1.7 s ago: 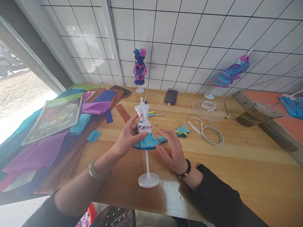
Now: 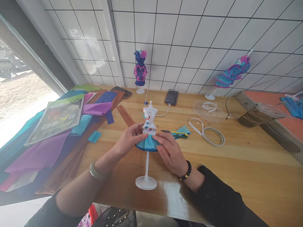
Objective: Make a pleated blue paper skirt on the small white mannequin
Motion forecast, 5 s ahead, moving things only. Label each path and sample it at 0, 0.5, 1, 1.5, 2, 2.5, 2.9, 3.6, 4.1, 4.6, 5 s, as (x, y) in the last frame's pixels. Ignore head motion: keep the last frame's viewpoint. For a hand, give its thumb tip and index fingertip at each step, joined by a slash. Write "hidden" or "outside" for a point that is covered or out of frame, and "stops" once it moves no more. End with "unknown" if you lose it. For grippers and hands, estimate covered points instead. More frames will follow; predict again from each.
small white mannequin with blue pleated skirt: (149, 141) (152, 148) (153, 149) (148, 159) (141, 151) stops
left hand: (149, 135)/(149, 123) (154, 142)/(156, 128) (146, 130)/(151, 126) (149, 133)/(154, 133) (144, 129)/(145, 125) (146, 127)/(143, 123) stops
right hand: (159, 147)/(152, 138) (156, 144)/(159, 129) (159, 144)/(158, 125) (155, 153)/(151, 131) (159, 151)/(158, 135) (154, 157)/(149, 158) (156, 157)/(149, 156) (151, 157)/(145, 158) (151, 159)/(147, 160) (152, 158)/(142, 153) (151, 157)/(140, 151)

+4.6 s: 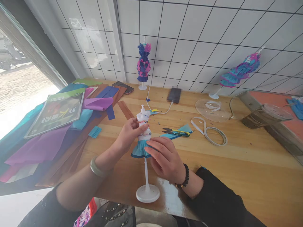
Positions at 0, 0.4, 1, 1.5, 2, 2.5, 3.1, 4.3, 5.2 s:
left hand: (149, 124)/(145, 121) (149, 124)/(144, 121) (146, 122)/(145, 124) (143, 122)/(148, 121) (139, 121)/(148, 118) (140, 123)/(150, 119) (138, 123)/(148, 118) (143, 126)/(146, 122) (142, 123)/(147, 119)
right hand: (153, 155)/(144, 150) (152, 154)/(141, 149) (151, 160)/(152, 142) (151, 165)/(160, 142) (153, 173)/(164, 141) (144, 182)/(149, 150) (145, 179)/(149, 147) (156, 157)/(152, 151) (156, 153)/(154, 150)

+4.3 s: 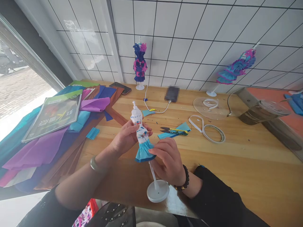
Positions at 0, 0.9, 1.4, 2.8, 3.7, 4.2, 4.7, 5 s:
small white mannequin with blue pleated skirt: (145, 148) (144, 146) (143, 139) (141, 136) (139, 136) (145, 140) (142, 141) (138, 143)
left hand: (140, 126)/(143, 122) (139, 123)/(143, 119) (136, 119)/(142, 120) (135, 119)/(140, 120) (131, 116)/(136, 116) (138, 120)/(141, 118) (136, 118)/(136, 115) (136, 120)/(131, 112)
right hand: (153, 156)/(148, 151) (153, 153)/(151, 150) (153, 146)/(157, 132) (144, 159)/(139, 143) (156, 146)/(156, 143) (156, 145)/(148, 144) (158, 147)/(151, 133) (151, 133)/(148, 126)

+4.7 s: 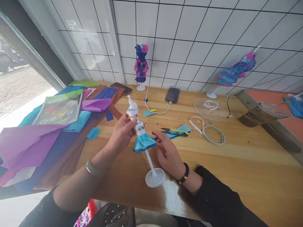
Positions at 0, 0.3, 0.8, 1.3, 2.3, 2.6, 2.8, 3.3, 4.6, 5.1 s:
small white mannequin with blue pleated skirt: (143, 141) (139, 143) (133, 142) (150, 123) (149, 121) (148, 123) (148, 122) (147, 121) (140, 130) (140, 131)
left hand: (137, 118)/(137, 116) (138, 121)/(132, 113) (134, 120)/(129, 111) (135, 127)/(133, 112) (135, 126)/(137, 123) (134, 124)/(135, 125) (134, 125)/(135, 122) (138, 127)/(141, 122) (137, 124)/(135, 113) (138, 125)/(133, 115)
right hand: (158, 148)/(152, 134) (152, 133)/(149, 127) (133, 135)/(135, 116) (155, 114)/(158, 95) (154, 114)/(158, 97) (153, 115)/(157, 98) (153, 115)/(157, 97) (151, 113)/(158, 99) (143, 125)/(153, 99) (144, 120)/(141, 113)

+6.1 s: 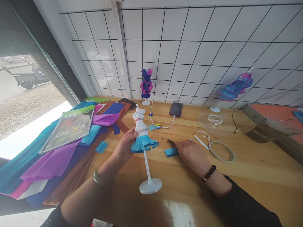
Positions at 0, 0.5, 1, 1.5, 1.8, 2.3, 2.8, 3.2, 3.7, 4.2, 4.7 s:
small white mannequin with blue pleated skirt: (143, 143) (147, 146) (147, 144) (149, 146) (147, 146) (148, 146) (149, 148) (153, 154) (151, 149) (154, 158) (155, 158)
black and yellow thread snips: (177, 144) (170, 139) (164, 140) (164, 141) (164, 142) (165, 141) (167, 145) (168, 146) (169, 147) (171, 150) (171, 150)
left hand: (139, 133)/(142, 131) (144, 136)/(145, 132) (145, 136)/(144, 131) (147, 137)/(144, 133) (147, 136)/(144, 133) (147, 137)/(143, 132) (149, 139)/(146, 133) (154, 145)/(150, 138) (150, 142)/(145, 134) (156, 151)/(150, 141) (157, 152)/(150, 142)
right hand: (180, 148)/(176, 148) (172, 136)/(166, 131) (160, 142)/(156, 135) (159, 142)/(156, 137) (158, 143)/(155, 138) (161, 141)/(158, 135) (169, 144)/(168, 146) (161, 143)/(160, 142) (164, 142)/(163, 144) (159, 144)/(157, 146) (159, 144)/(157, 146)

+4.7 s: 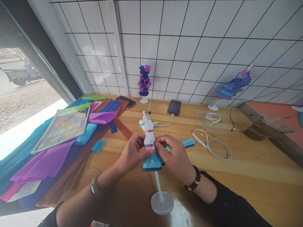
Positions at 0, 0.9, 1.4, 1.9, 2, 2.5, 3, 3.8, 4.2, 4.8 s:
small white mannequin with blue pleated skirt: (152, 158) (153, 158) (153, 158) (152, 156) (153, 157) (151, 158) (148, 153) stops
left hand: (154, 151)/(147, 141) (155, 151)/(147, 142) (155, 152)/(147, 142) (153, 149)/(145, 140) (154, 150)/(146, 140) (154, 152)/(146, 141) (150, 146)/(143, 137) (149, 146)/(144, 137) (151, 148)/(145, 139) (148, 146)/(144, 137)
right hand: (157, 143)/(155, 145) (156, 142)/(154, 145) (157, 142)/(155, 145) (155, 141)/(153, 143) (156, 142)/(154, 144) (156, 145)/(156, 149) (154, 137)/(155, 147) (154, 139)/(156, 148) (152, 143)/(154, 147) (154, 139)/(156, 148)

